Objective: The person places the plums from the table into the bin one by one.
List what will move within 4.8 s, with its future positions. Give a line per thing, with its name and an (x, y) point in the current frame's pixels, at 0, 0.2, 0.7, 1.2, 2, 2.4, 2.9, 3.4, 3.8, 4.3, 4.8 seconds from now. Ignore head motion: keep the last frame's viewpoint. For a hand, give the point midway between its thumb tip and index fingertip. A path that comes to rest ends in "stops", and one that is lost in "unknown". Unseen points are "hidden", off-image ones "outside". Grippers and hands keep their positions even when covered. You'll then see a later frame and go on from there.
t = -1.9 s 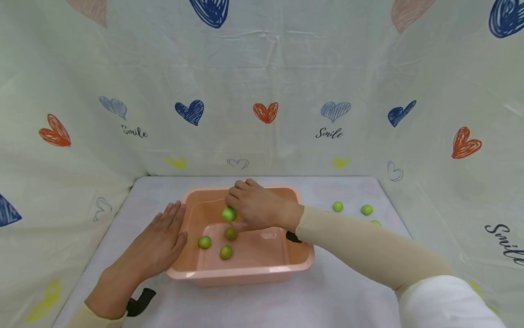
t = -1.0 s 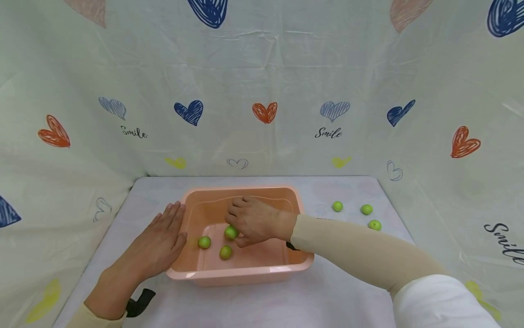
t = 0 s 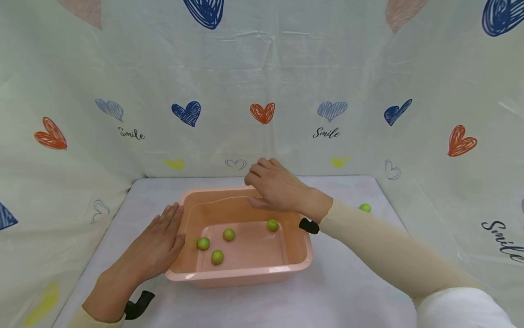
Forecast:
green plum: hidden hidden (394, 253) (394, 253) (394, 253) (394, 251) (395, 243) (372, 227) (352, 214) (325, 199) (290, 195)
right hand: (246, 192) (272, 172) (349, 179) (382, 228) (398, 257) (400, 256) (401, 246) (377, 231) (357, 217) (329, 202) (293, 198)

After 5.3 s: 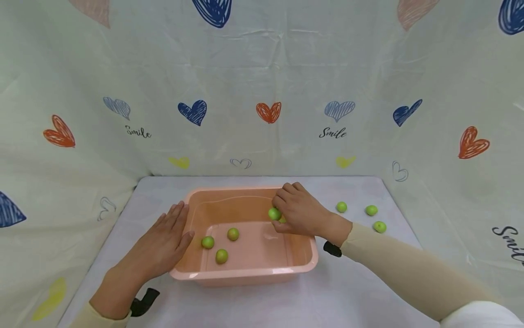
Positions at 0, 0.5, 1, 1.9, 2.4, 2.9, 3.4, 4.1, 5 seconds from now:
green plum: (274, 213) (269, 219) (268, 224) stops
green plum: (379, 227) (379, 227) (379, 227) (379, 227) (379, 227) (379, 227) (381, 227) (380, 226) (369, 213)
right hand: (275, 215) (268, 221) (266, 220) (290, 197) (344, 195) (380, 216) (385, 229) (385, 232) (374, 218)

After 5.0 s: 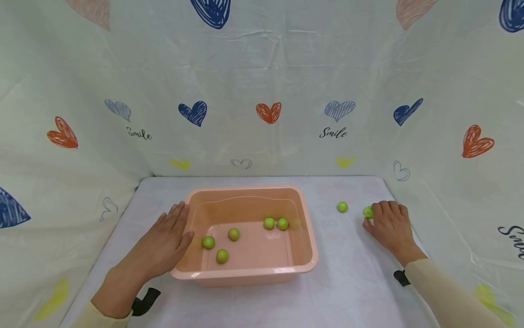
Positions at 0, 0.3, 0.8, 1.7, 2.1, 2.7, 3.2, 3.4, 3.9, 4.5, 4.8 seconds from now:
green plum: (368, 212) (359, 208) (340, 199) (297, 186) (274, 204) (261, 220) (259, 222) (259, 222) (243, 226) stops
right hand: (374, 217) (365, 212) (345, 202) (304, 188) (279, 205) (265, 222) (264, 225) (264, 225) (265, 225) (266, 218) (280, 200)

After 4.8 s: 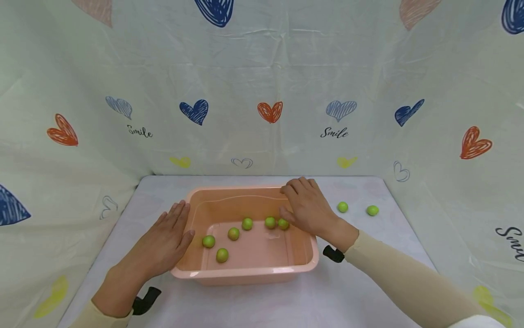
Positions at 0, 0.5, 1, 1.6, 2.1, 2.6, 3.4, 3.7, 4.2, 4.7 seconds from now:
green plum: (373, 210) (373, 210) (372, 211) (372, 211) (371, 210) (371, 208) (349, 198) (340, 194) (326, 190) (309, 183)
right hand: (281, 200) (332, 186) (368, 201) (378, 214) (377, 214) (376, 213) (352, 201) (344, 197) (330, 192) (311, 185)

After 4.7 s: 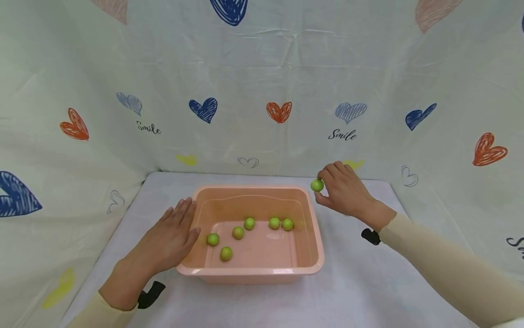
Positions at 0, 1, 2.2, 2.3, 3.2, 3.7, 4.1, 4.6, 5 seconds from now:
green plum: (317, 185) (243, 206) (238, 236) (238, 237) (242, 257) stops
right hand: (319, 186) (241, 209) (238, 237) (238, 237) (261, 180) (325, 170) (347, 195) (354, 209) (351, 208)

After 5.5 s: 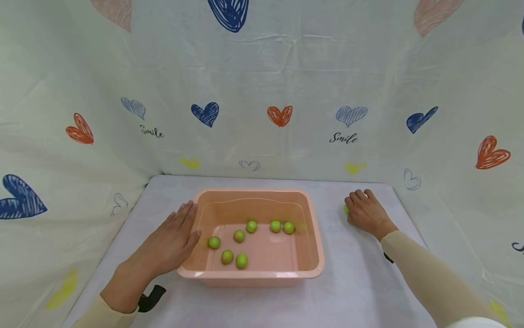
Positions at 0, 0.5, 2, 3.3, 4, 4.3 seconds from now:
green plum: (348, 209) (343, 198) (290, 193) (274, 227) (267, 246) (267, 246)
right hand: (352, 208) (348, 200) (293, 194) (273, 230) (273, 227) (281, 209)

